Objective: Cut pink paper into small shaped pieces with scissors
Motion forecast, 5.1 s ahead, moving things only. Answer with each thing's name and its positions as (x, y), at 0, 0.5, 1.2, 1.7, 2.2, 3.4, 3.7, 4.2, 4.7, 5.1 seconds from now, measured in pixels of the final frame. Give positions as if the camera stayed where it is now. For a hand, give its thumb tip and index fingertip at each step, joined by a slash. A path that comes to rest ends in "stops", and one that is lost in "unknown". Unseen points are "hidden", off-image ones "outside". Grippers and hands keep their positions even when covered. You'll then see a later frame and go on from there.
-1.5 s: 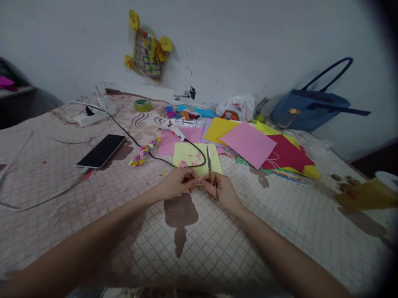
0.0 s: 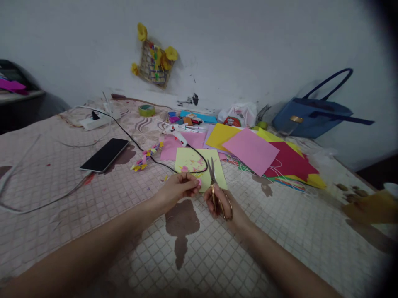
gold-handled scissors: (213, 184) (204, 195) (205, 197) (205, 198) (220, 180) (213, 183) (217, 181) (213, 184) (205, 195) (204, 198)
small pink paper piece: (198, 183) (193, 173) (194, 175) (193, 176) (197, 183) (202, 194) (202, 192) (198, 187) (193, 175) (193, 174)
left hand: (200, 182)/(198, 184) (193, 175)/(192, 176) (195, 176)/(193, 179) (194, 177)/(193, 180) (199, 183)/(197, 185) (205, 195)/(201, 198) (205, 193)/(201, 197) (202, 187)/(198, 191) (193, 176)/(193, 180) (193, 175)/(193, 180)
right hand: (214, 185)/(207, 201) (202, 200)/(201, 216) (202, 200)/(202, 217) (202, 200)/(203, 217) (208, 189)/(210, 195) (205, 194)/(207, 201) (208, 189)/(209, 199) (210, 188)/(205, 200) (201, 199)/(201, 213) (200, 201)/(201, 214)

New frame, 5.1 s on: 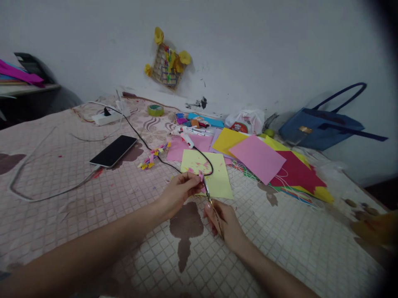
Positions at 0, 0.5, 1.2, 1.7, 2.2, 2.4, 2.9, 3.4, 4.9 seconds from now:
gold-handled scissors: (210, 202) (210, 202) (210, 202) (210, 201) (210, 200) (211, 201) (219, 190) (223, 187) (215, 197)
small pink paper piece: (201, 177) (201, 177) (201, 177) (200, 177) (201, 177) (200, 178) (205, 191) (209, 201) (204, 189)
left hand: (201, 178)/(201, 183) (201, 179)/(200, 183) (201, 179)/(200, 184) (201, 179)/(201, 183) (201, 179)/(201, 183) (202, 179)/(200, 182) (206, 187)/(204, 191) (211, 202)/(208, 204) (205, 187)/(203, 191)
right hand: (206, 205)/(205, 218) (206, 205)/(206, 218) (206, 205)/(206, 218) (206, 205)/(207, 218) (206, 206)/(207, 220) (207, 205)/(208, 219) (216, 195)/(210, 207) (213, 199)/(212, 206) (213, 201)/(208, 216)

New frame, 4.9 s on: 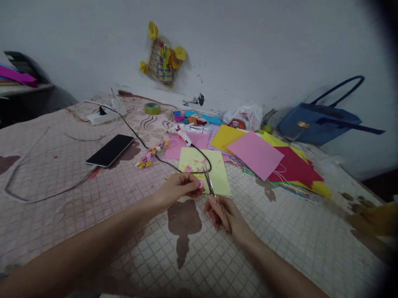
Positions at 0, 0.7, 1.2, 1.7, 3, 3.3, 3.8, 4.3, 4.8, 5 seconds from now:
gold-handled scissors: (212, 194) (210, 200) (210, 200) (211, 193) (222, 185) (216, 190) (210, 199) stops
small pink paper piece: (201, 186) (197, 179) (197, 178) (198, 184) (207, 194) (202, 185) (198, 176) stops
left hand: (202, 185)/(201, 188) (198, 178)/(197, 182) (198, 178)/(196, 182) (200, 183)/(197, 187) (209, 196)/(205, 200) (202, 185)/(200, 187) (197, 178)/(195, 179) stops
right hand: (210, 197)/(206, 213) (205, 205)/(209, 218) (205, 205)/(209, 219) (209, 199)/(209, 213) (212, 196)/(212, 201) (213, 195)/(208, 208) (206, 205)/(208, 218) stops

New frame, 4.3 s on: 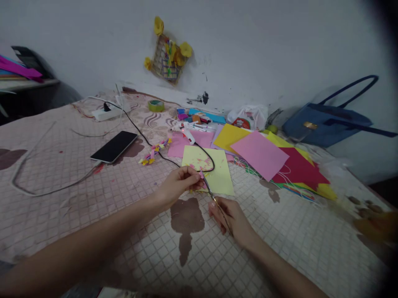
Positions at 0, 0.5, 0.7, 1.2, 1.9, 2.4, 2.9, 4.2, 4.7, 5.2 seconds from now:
small pink paper piece: (201, 175) (201, 175) (201, 176) (201, 177) (200, 178) (201, 175) (201, 174) (197, 179) (196, 182) (196, 184)
left hand: (202, 176)/(199, 178) (202, 176)/(199, 179) (202, 177)/(199, 178) (201, 177)/(199, 179) (201, 178)/(199, 179) (202, 177)/(199, 179) (201, 177)/(200, 179) (197, 180)/(196, 179) (195, 184)/(195, 182) (195, 187)/(195, 185)
right hand: (209, 202)/(213, 217) (209, 203)/(214, 218) (209, 203)/(214, 218) (208, 204)/(216, 219) (210, 204)/(217, 219) (209, 204)/(214, 218) (207, 203)/(211, 218) (207, 208)/(211, 222) (213, 206)/(213, 225) (214, 208)/(218, 227)

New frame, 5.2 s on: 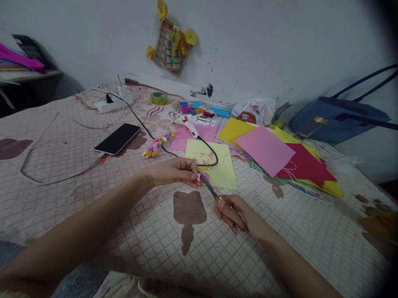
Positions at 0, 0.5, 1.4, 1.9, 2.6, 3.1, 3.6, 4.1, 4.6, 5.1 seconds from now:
gold-handled scissors: (218, 198) (219, 200) (220, 198) (227, 179) (228, 179) (222, 185) (218, 191) (219, 192) (218, 192) (219, 195)
small pink paper piece: (199, 177) (198, 178) (199, 178) (213, 186) (214, 188) (209, 178) (206, 175) (206, 176) (206, 175) (203, 178)
left hand: (198, 180)/(198, 178) (198, 181)/(197, 179) (198, 181)/(198, 178) (214, 187)/(211, 187) (215, 188)/(211, 190) (209, 177)/(206, 179) (207, 175)/(204, 177) (208, 175)/(204, 177) (208, 175)/(204, 177) (204, 179)/(202, 178)
right hand: (216, 201)/(220, 219) (216, 202)/(221, 220) (222, 201)/(221, 219) (214, 192)/(214, 194) (216, 192)/(216, 195) (219, 190)/(212, 202) (217, 197)/(217, 212) (216, 197)/(218, 212) (216, 199)/(219, 212) (217, 200)/(220, 216)

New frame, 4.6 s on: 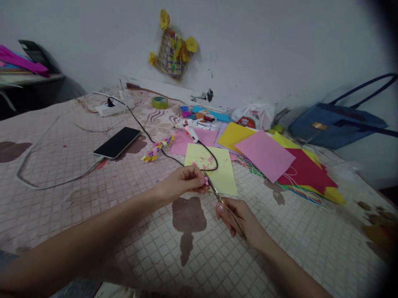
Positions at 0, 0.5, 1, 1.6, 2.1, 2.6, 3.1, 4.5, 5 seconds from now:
gold-handled scissors: (219, 198) (219, 202) (219, 203) (220, 206) (229, 185) (230, 185) (226, 190) (218, 197) (218, 198)
small pink paper piece: (206, 181) (204, 184) (201, 186) (200, 189) (210, 190) (215, 195) (210, 189) (207, 178) (207, 179)
left hand: (209, 181)/(205, 183) (205, 186)/(202, 184) (202, 188)/(202, 186) (200, 192)/(201, 190) (212, 190)/(209, 190) (217, 195)/(214, 194) (213, 187)/(209, 191) (207, 177)/(205, 180) (207, 177)/(204, 180)
right hand: (216, 206)/(219, 220) (217, 207)/(221, 223) (217, 210)/(223, 226) (222, 215)/(225, 231) (216, 199)/(215, 201) (219, 199)/(218, 202) (224, 194)/(216, 206) (213, 204)/(218, 218) (213, 204)/(219, 218)

